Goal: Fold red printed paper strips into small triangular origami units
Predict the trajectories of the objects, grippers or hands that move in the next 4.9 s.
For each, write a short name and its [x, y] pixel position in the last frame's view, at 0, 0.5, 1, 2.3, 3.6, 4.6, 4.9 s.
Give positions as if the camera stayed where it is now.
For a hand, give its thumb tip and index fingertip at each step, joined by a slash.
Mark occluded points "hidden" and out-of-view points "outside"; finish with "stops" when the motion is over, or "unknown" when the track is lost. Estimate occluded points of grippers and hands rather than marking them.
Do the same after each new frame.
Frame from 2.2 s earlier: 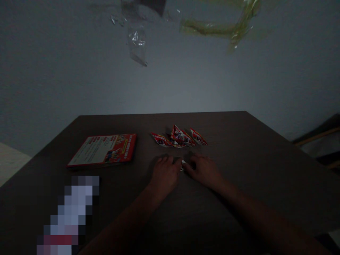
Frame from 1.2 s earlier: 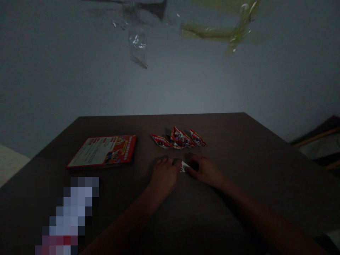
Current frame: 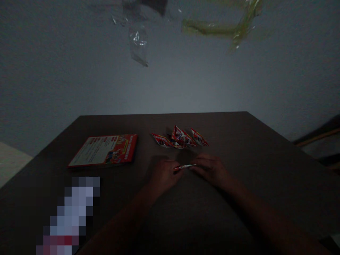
red and white folded paper: [185, 166] [188, 168] [190, 170] [191, 173] [191, 172] [195, 168] [196, 166]
left hand: [183, 169]/[179, 174] [183, 171]/[181, 173] [183, 171]/[184, 171] [186, 173]/[182, 177] [187, 174]/[185, 176] [186, 170]/[187, 169] [184, 168]/[186, 167]
right hand: [192, 169]/[188, 165] [193, 171]/[189, 166] [194, 172]/[191, 171] [191, 176]/[188, 175] [193, 175]/[191, 175] [195, 170]/[193, 170] [197, 168]/[195, 168]

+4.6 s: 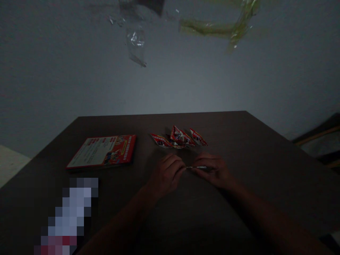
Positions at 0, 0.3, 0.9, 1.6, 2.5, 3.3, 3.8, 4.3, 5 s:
red and white folded paper: [194, 167] [195, 166] [195, 164] [192, 168] [191, 167] [189, 167] [188, 167] [188, 168] [186, 172]
left hand: [185, 169]/[187, 169] [183, 168]/[185, 167] [182, 167]/[183, 165] [185, 170]/[188, 167] [184, 170]/[186, 169] [183, 169]/[185, 168] [184, 169]/[185, 168] [185, 171]/[186, 174] [186, 171]/[179, 182]

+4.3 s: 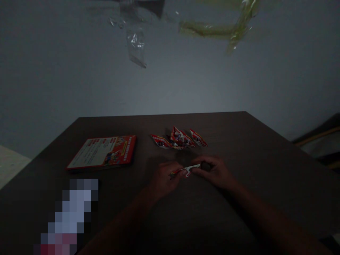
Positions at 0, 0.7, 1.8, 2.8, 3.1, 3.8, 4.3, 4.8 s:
red and white folded paper: [188, 169] [186, 173] [187, 168] [181, 175] [184, 169] [185, 165] [185, 163] [187, 162]
left hand: [185, 172]/[186, 175] [186, 171]/[179, 182] [187, 167]/[184, 179] [180, 161]/[179, 175] [185, 165]/[183, 178] [187, 167]/[183, 180] [190, 170]/[184, 180] [187, 170]/[186, 177]
right hand: [193, 170]/[192, 166] [190, 170]/[194, 177] [191, 167]/[198, 176] [189, 174]/[196, 186] [191, 169]/[198, 182] [192, 168]/[198, 180] [192, 167]/[195, 177] [191, 166]/[191, 164]

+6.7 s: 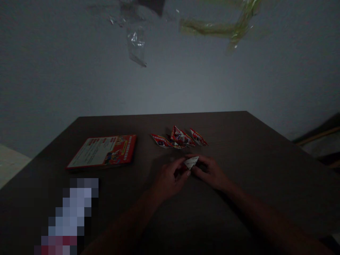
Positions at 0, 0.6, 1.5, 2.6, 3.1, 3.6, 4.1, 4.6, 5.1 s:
red and white folded paper: [190, 164] [191, 170] [195, 176] [193, 186] [190, 186] [189, 185] [191, 186] [191, 182] [191, 181]
left hand: [189, 173]/[188, 160] [183, 166]/[187, 160] [190, 172]/[193, 169] [189, 175]/[186, 184] [187, 169]/[182, 185] [186, 169]/[183, 180] [186, 171]/[181, 185] [184, 169]/[177, 183] [188, 169]/[183, 184]
right hand: [192, 168]/[186, 158] [190, 172]/[187, 157] [190, 175]/[186, 161] [188, 182]/[193, 182] [187, 181]/[188, 177] [186, 181]/[186, 178] [184, 184]/[185, 182] [185, 184]/[188, 183] [186, 185]/[188, 182]

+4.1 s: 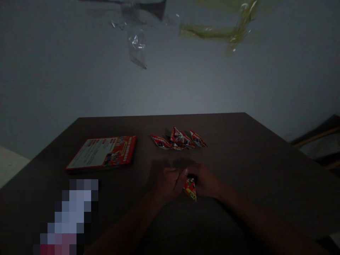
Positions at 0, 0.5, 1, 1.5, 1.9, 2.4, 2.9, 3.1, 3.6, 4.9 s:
red and white folded paper: [190, 187] [190, 183] [191, 182] [182, 173] [181, 171] [181, 171] [182, 173] [182, 172] [183, 170] [184, 170]
left hand: [186, 173]/[181, 187] [184, 170]/[177, 184] [187, 170]/[183, 186] [176, 161]/[173, 177] [176, 161]/[173, 177] [184, 168]/[180, 177] [187, 172]/[185, 179] [187, 170]/[185, 179] [183, 167]/[182, 178] [191, 187]/[183, 156]
right hand: [184, 186]/[185, 183] [185, 185]/[188, 184] [185, 186]/[187, 183] [192, 172]/[191, 175] [188, 175]/[189, 174] [190, 173]/[193, 176] [189, 172]/[194, 179] [189, 170]/[193, 178] [190, 168]/[196, 178] [190, 167]/[193, 174]

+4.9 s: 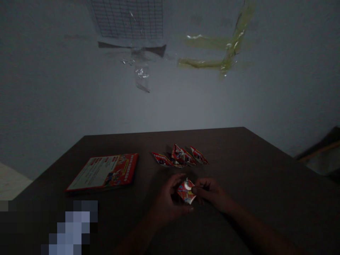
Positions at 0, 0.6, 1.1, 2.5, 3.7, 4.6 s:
left hand: [193, 212]/[185, 176] [192, 214]/[186, 179] [191, 205]/[186, 182] [187, 193]/[187, 195] [189, 192]/[190, 199] [187, 186]/[188, 196]
right hand: [192, 189]/[196, 196] [191, 191]/[195, 197] [191, 188]/[194, 197] [192, 190]/[191, 196] [192, 189]/[189, 195] [191, 187]/[187, 191]

